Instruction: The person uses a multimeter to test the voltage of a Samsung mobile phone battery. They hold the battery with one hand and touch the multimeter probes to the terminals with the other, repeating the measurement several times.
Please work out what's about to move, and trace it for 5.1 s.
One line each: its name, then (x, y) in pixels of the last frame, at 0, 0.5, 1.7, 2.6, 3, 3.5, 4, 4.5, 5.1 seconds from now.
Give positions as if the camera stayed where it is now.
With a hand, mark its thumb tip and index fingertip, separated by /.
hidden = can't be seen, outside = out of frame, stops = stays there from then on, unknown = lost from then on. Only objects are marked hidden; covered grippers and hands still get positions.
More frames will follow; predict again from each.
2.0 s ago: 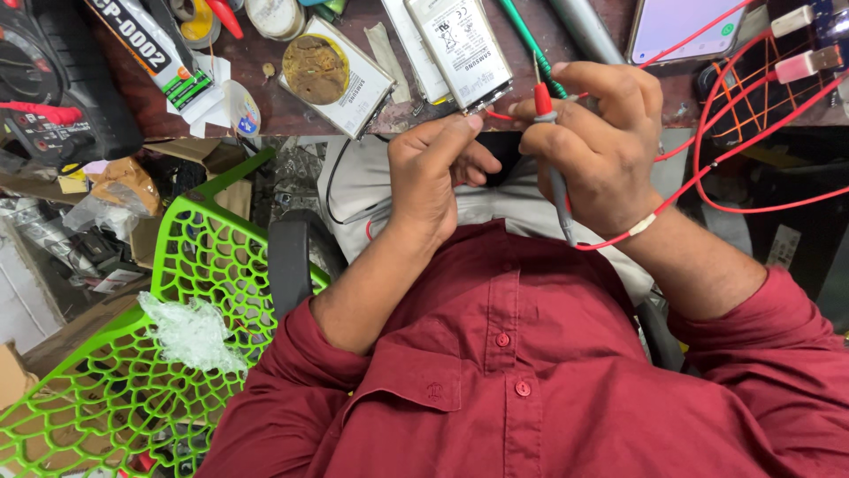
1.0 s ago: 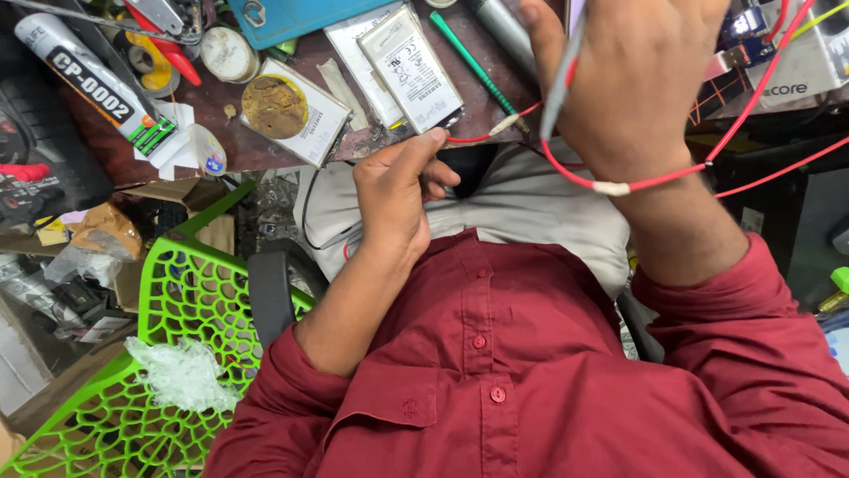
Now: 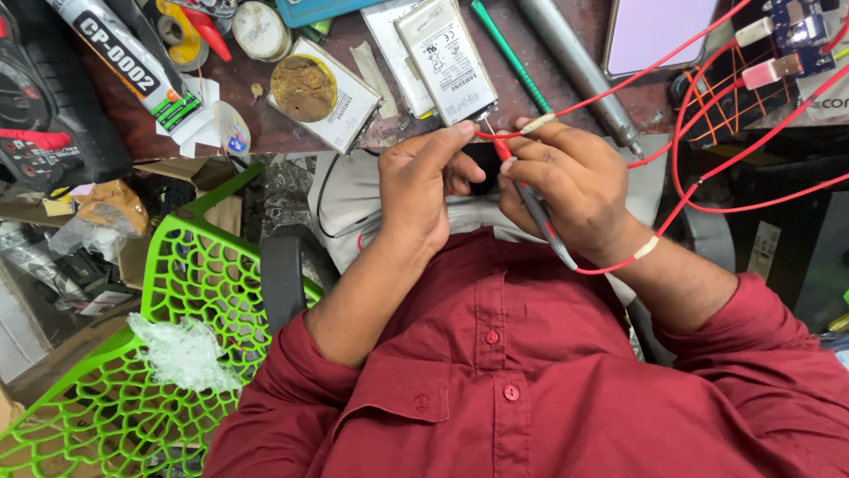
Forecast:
red and grey multimeter probe: (528, 199) (530, 195) (514, 196) (520, 193) (522, 192) (524, 186) (533, 179) stops
left hand: (462, 128)/(473, 139) (462, 128)/(471, 141) (448, 131)/(455, 146) (453, 130)/(460, 146) (454, 128)/(460, 146) (456, 124)/(463, 141) stops

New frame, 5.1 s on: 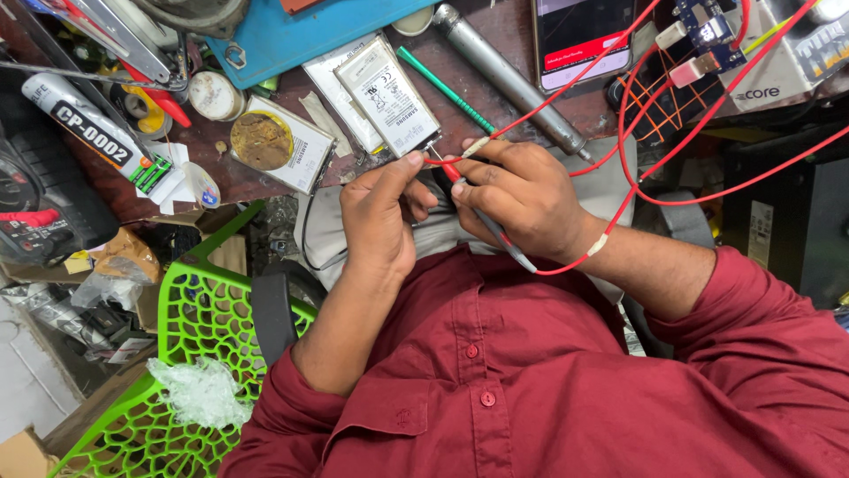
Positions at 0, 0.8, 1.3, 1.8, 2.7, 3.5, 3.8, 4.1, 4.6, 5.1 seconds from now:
red and grey multimeter probe: (482, 212) (483, 218) (489, 199) (502, 174) (529, 131) (529, 129) (526, 131) (540, 133) (543, 136) (551, 149)
left hand: (412, 158)/(420, 172) (412, 165)/(422, 178) (415, 150)/(426, 158) (421, 129)/(433, 135) (435, 104)/(448, 112) (438, 102)/(451, 109) (437, 104)/(451, 111) (451, 106)/(463, 114) (454, 108)/(465, 116) (464, 117)/(475, 124)
right hand: (460, 194)/(463, 188) (460, 202)/(464, 193) (466, 185)/(474, 176) (478, 160)/(485, 148) (506, 128)/(505, 102) (507, 125)/(507, 102) (506, 127)/(507, 103) (518, 128)/(519, 107) (520, 133)/(521, 109) (527, 144)/(529, 123)

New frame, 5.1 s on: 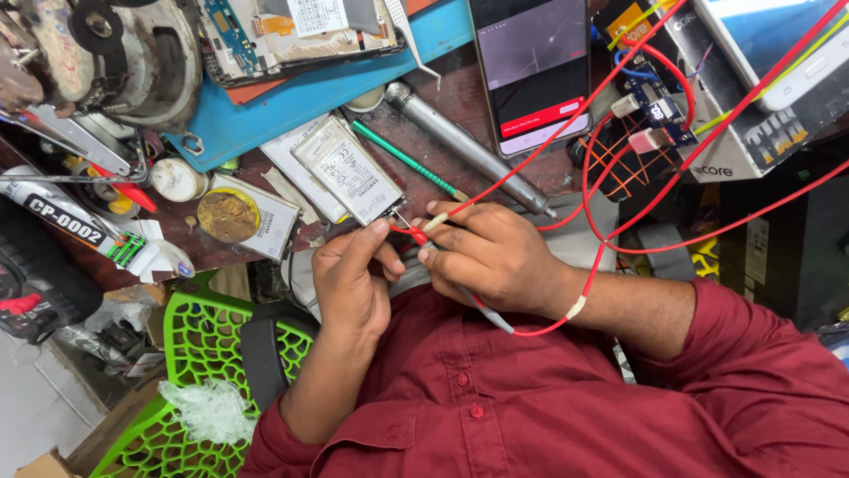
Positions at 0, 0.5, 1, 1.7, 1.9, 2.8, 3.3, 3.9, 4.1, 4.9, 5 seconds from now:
red and grey multimeter probe: (454, 276) (461, 295) (498, 297) (530, 300) (517, 328) (568, 352) (545, 326) (535, 345) (536, 334) (554, 315) (551, 309)
left hand: (378, 226)/(392, 230) (381, 236)/(395, 238) (380, 247)/(393, 249) stops
right hand: (432, 267)/(427, 254) (438, 280)/(435, 273) (456, 277)/(465, 259) (477, 283)/(514, 259) (475, 308)/(495, 298) (543, 310)/(532, 280) (520, 290)/(515, 274) (504, 318)/(506, 297) (502, 305)/(506, 284) (530, 272)/(531, 256) (531, 269)/(533, 255)

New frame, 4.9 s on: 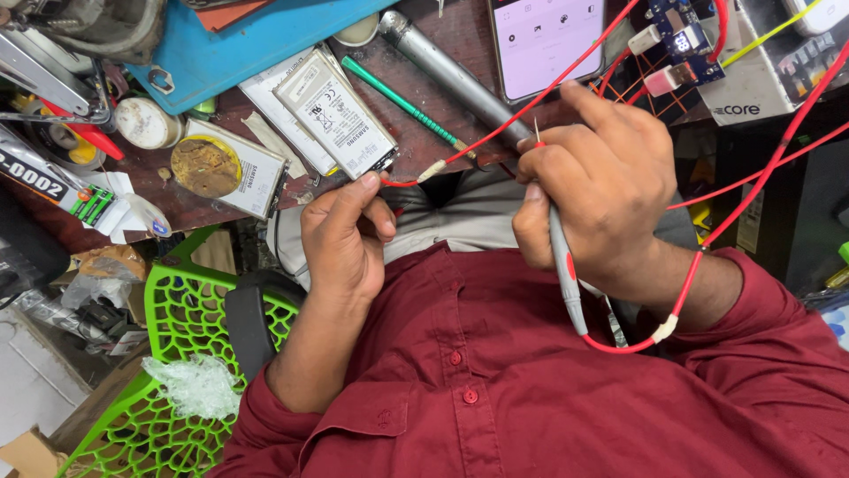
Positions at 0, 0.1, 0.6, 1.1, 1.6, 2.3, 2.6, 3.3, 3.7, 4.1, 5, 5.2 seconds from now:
red and grey multimeter probe: (557, 236) (553, 230) (553, 233) (535, 245) (520, 236) (513, 242) (509, 241) (517, 223) (514, 215) (516, 215) (524, 226) (527, 232)
right hand: (531, 186)/(532, 168) (531, 185)/(534, 167) (530, 190)/(528, 172) (508, 208)/(504, 188) (491, 198)/(493, 180) (472, 209)/(482, 192) (467, 211)/(476, 193) (465, 198)/(492, 169) (460, 196)/(487, 163) (460, 196)/(490, 164) (467, 207)/(495, 170) (469, 210)/(499, 176)

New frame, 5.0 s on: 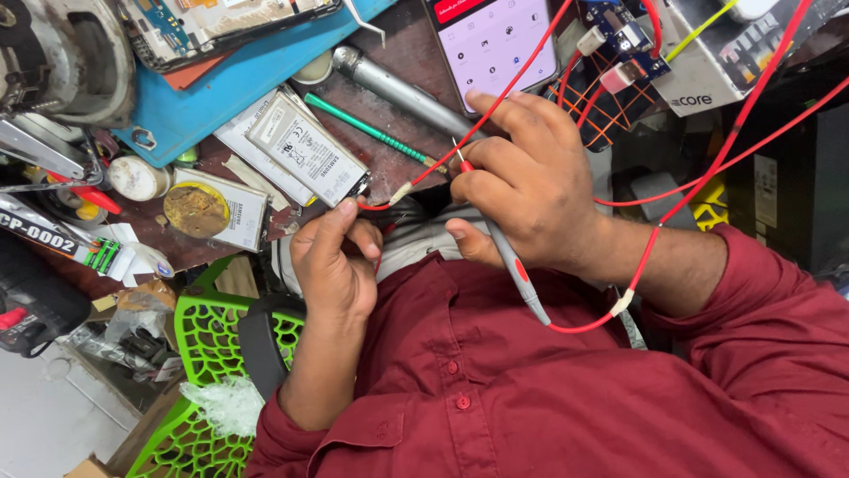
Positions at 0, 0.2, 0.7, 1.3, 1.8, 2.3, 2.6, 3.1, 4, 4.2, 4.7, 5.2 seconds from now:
red and grey multimeter probe: (499, 239) (502, 244) (504, 245) (507, 246) (508, 233) (510, 239) (509, 239) (527, 310) (490, 252) (516, 279) (445, 194) (436, 175)
left hand: (346, 205)/(362, 207) (349, 206)/(366, 210) (352, 208)/(369, 213) (351, 210)/(366, 214) (348, 211)/(361, 212) (348, 213)/(362, 214) (351, 217)/(365, 218) (355, 226)/(369, 228) (343, 239)/(358, 242) (345, 236)/(359, 239) (343, 240)/(359, 243) (337, 242)/(352, 248)
right hand: (440, 227)/(465, 187) (443, 229)/(470, 192) (445, 231)/(471, 191) (447, 228)/(478, 188) (455, 212)/(486, 173) (456, 219)/(486, 176) (450, 220)/(484, 177) (471, 283)/(496, 241) (444, 208)/(479, 215) (463, 224)/(495, 226) (418, 177)/(440, 152) (412, 153)/(447, 132)

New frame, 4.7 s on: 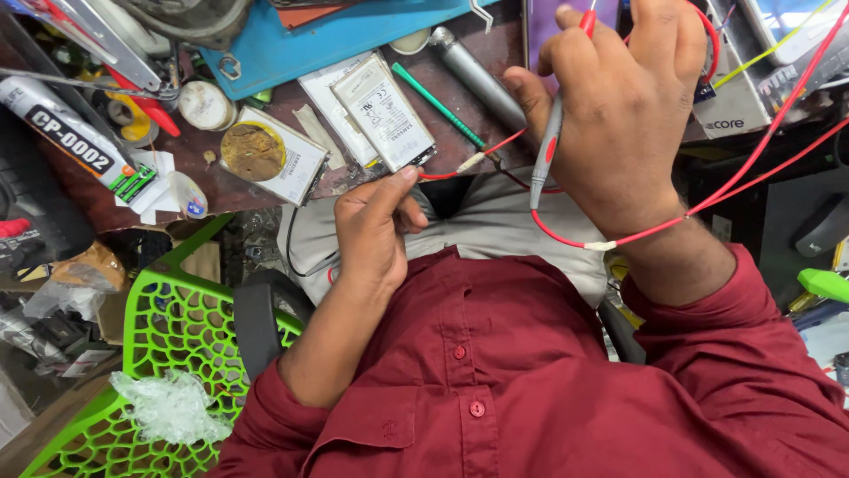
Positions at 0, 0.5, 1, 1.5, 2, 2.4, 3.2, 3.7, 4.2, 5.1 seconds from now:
red and grey multimeter probe: (554, 112) (550, 92) (526, 102) (578, 180) (570, 166) (568, 198) (586, 199) (581, 160) (545, 90) (548, 81)
right hand: (533, 92)/(563, 68) (534, 67)/(575, 49) (498, 89)/(536, 58) (523, 138)/(575, 127) (537, 133)/(573, 134) (530, 155)/(570, 168) (549, 159)/(588, 173) (547, 135)/(587, 131) (521, 63)/(568, 41) (527, 54)/(582, 32)

